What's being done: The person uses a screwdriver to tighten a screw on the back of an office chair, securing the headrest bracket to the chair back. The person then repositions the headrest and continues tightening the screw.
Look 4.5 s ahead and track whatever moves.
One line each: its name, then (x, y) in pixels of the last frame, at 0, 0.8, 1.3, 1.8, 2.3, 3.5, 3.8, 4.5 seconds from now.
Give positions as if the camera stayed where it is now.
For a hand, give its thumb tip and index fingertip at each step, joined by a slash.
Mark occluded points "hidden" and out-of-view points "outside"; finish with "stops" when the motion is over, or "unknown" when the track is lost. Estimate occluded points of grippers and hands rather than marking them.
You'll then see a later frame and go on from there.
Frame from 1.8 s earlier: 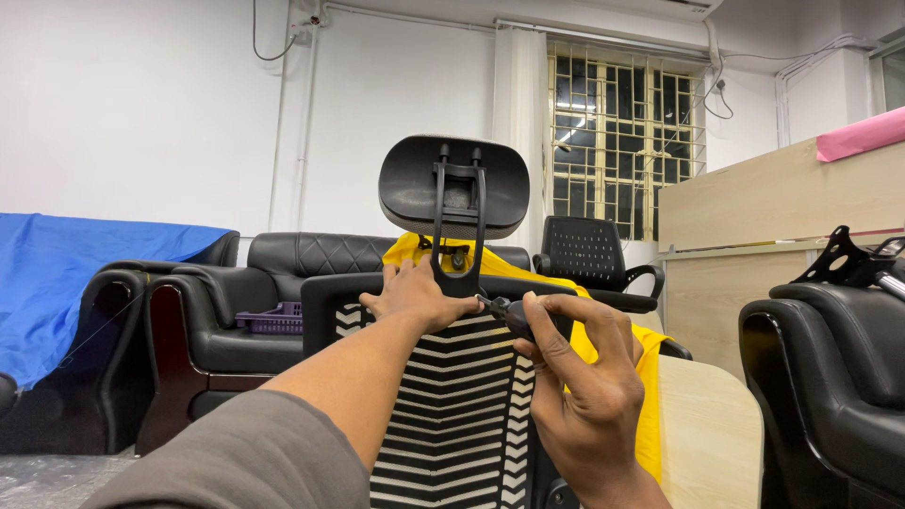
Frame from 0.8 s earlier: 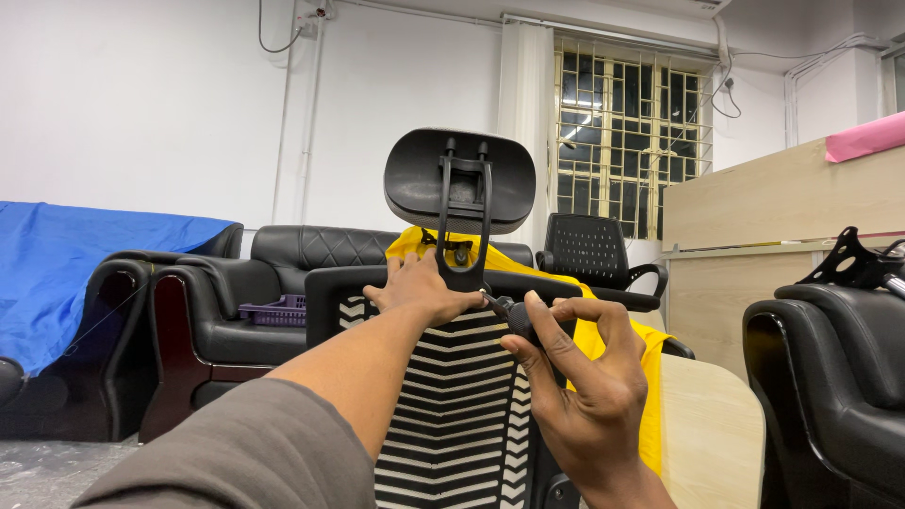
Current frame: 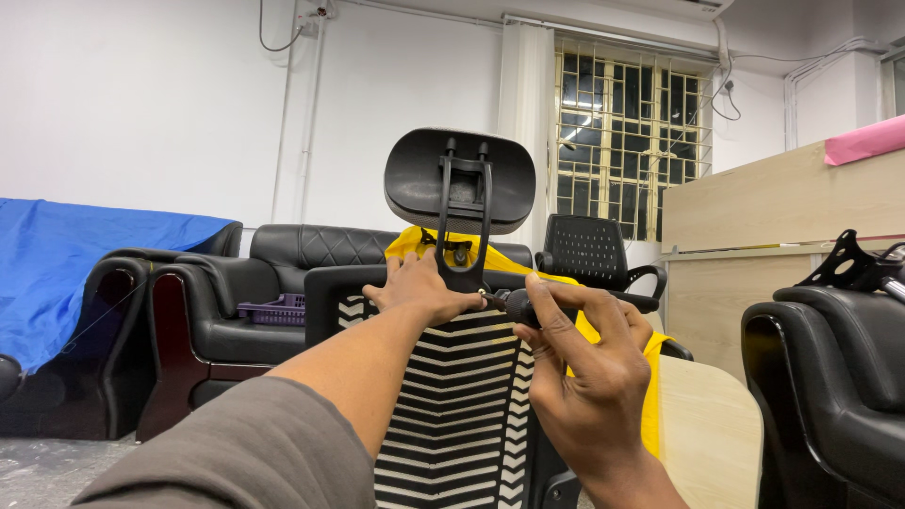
right hand: (525, 326)/(529, 276) (516, 343)/(520, 299) (515, 348)/(518, 303) (522, 330)/(537, 284) (509, 335)/(521, 287) (514, 340)/(533, 296) (512, 347)/(525, 306) (539, 332)/(533, 290)

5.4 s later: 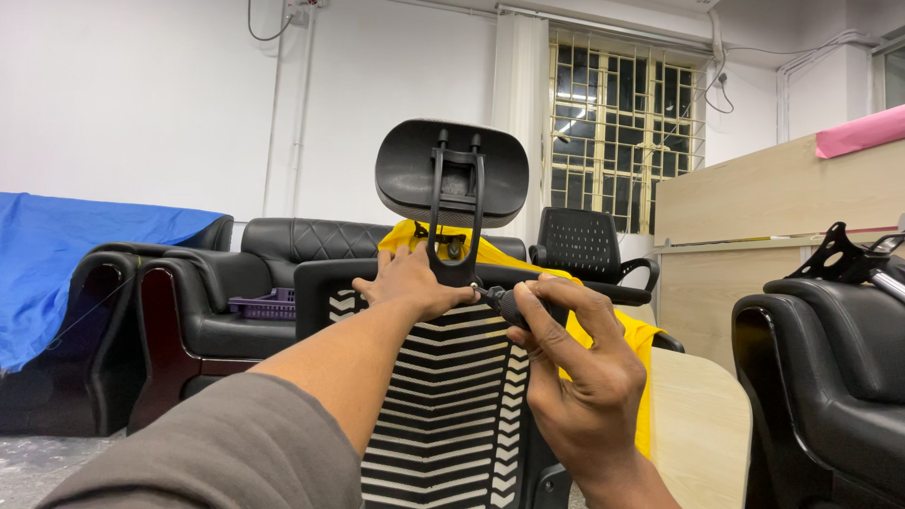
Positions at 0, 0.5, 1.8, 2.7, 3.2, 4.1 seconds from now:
right hand: (524, 329)/(514, 284) (504, 335)/(518, 287) (510, 347)/(506, 304) (485, 348)/(507, 298) (491, 345)/(509, 299) (498, 338)/(523, 296)

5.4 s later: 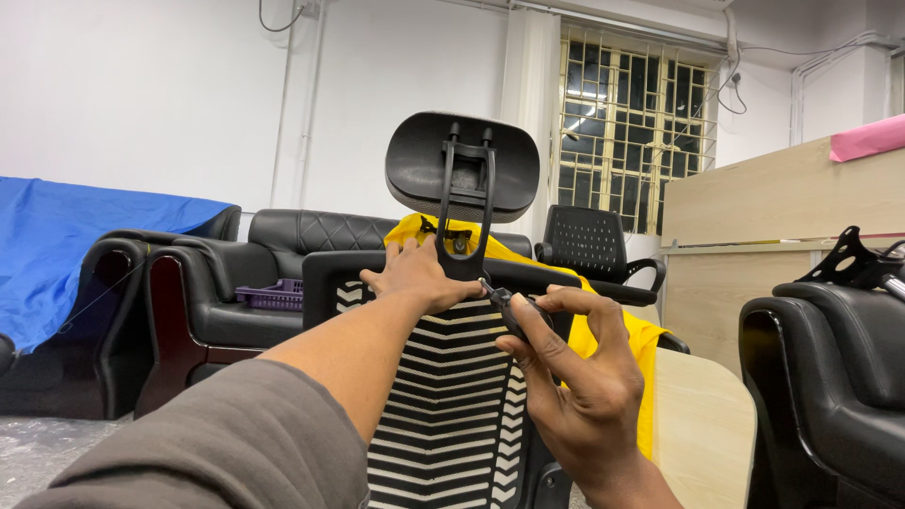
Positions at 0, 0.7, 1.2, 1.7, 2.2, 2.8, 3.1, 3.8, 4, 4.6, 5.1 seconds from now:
right hand: (505, 339)/(515, 291) (520, 335)/(510, 287) (530, 332)/(522, 276) (529, 339)/(511, 287) (505, 334)/(539, 292) (507, 330)/(542, 293) (506, 333)/(539, 295) (528, 331)/(545, 281) (513, 337)/(529, 287) (520, 335)/(528, 285) (517, 341)/(510, 295)

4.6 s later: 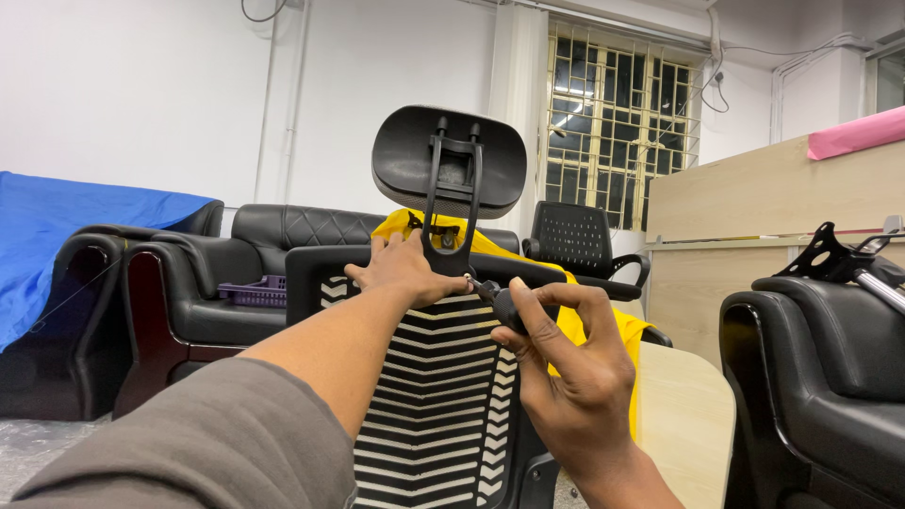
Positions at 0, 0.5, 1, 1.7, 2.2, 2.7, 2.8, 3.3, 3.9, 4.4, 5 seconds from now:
black-handled screwdriver: (502, 303) (490, 303) (495, 303) (500, 306) (494, 308) (484, 307) (486, 307) (545, 297) (558, 388) (541, 390) (526, 383)
right hand: (506, 329)/(514, 279) (503, 335)/(495, 289) (508, 334)/(502, 291) (507, 339)/(512, 291) (502, 344)/(505, 299) (501, 350)/(482, 310) (496, 347)/(479, 310) (564, 289)/(578, 248) (482, 290)/(487, 301) (462, 284)/(476, 295) (462, 283)/(476, 295)

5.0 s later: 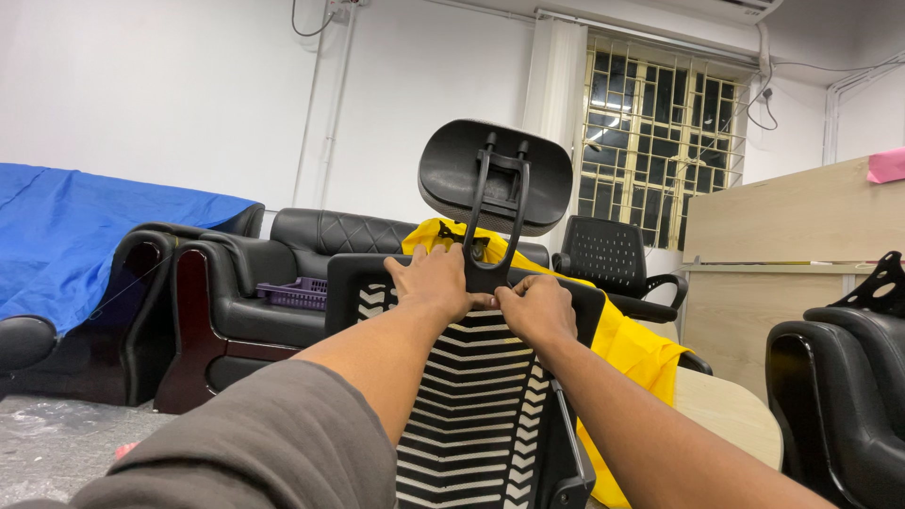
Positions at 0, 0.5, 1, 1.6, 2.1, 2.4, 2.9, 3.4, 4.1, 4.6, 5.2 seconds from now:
black-handled screwdriver: (560, 399) (548, 393) (537, 412) (535, 426) (541, 433) (551, 450) outside outside outside outside outside
black chair headrest with bracket: (495, 187) (491, 185) (492, 181) (539, 202) (539, 203) (547, 202) stops
long metal screw: hidden hidden hidden (497, 299) (508, 306) (516, 322) (507, 411) (520, 479) outside outside outside
left hand: (497, 305)/(454, 260) (498, 305)/(450, 259) (491, 301)/(451, 250) (486, 322)/(453, 249) (489, 318)/(455, 240) (482, 326)/(454, 251) (490, 418)/(472, 390) (516, 484)/(518, 493) outside outside outside
right hand: (497, 293)/(511, 306) (501, 289)/(507, 310) (493, 297)/(496, 315) (496, 310)/(500, 321) (506, 316)/(507, 334) (516, 334)/(516, 352) (515, 427)/(518, 439) (527, 481)/(527, 482) outside outside outside

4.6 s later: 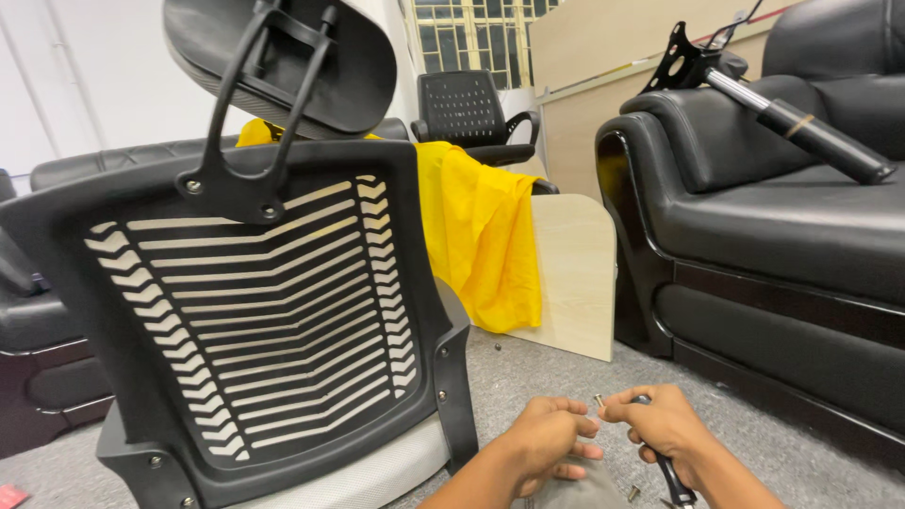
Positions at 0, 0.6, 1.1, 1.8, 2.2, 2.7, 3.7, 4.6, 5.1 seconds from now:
black-handled screwdriver: (670, 475) (790, 508) outside (679, 438) (668, 423) (594, 339) (365, 271) (278, 194) (311, 195)
black chair headrest with bracket: (277, 68) (277, 68) (277, 68) (277, 68) (277, 68) (288, 50) (279, 58) (251, 44) (228, 38)
long metal screw: (600, 403) (675, 465) (698, 498) hidden hidden hidden hidden hidden hidden
left hand: (590, 427)/(590, 413) (624, 438)/(623, 423) (632, 451)/(633, 439) (438, 284)/(406, 260) (326, 161)/(229, 101) (319, 163)/(237, 114) (310, 176)/(242, 174) (278, 155)/(224, 184) (263, 140)/(234, 172)
right hand: (606, 412)/(606, 413) (686, 468)/(697, 474) (725, 472)/(730, 489) (656, 385)/(671, 383) (644, 402)/(669, 388) (587, 305)/(607, 304) (390, 263)/(383, 273) (279, 201)/(294, 170) (315, 205)/(331, 180)

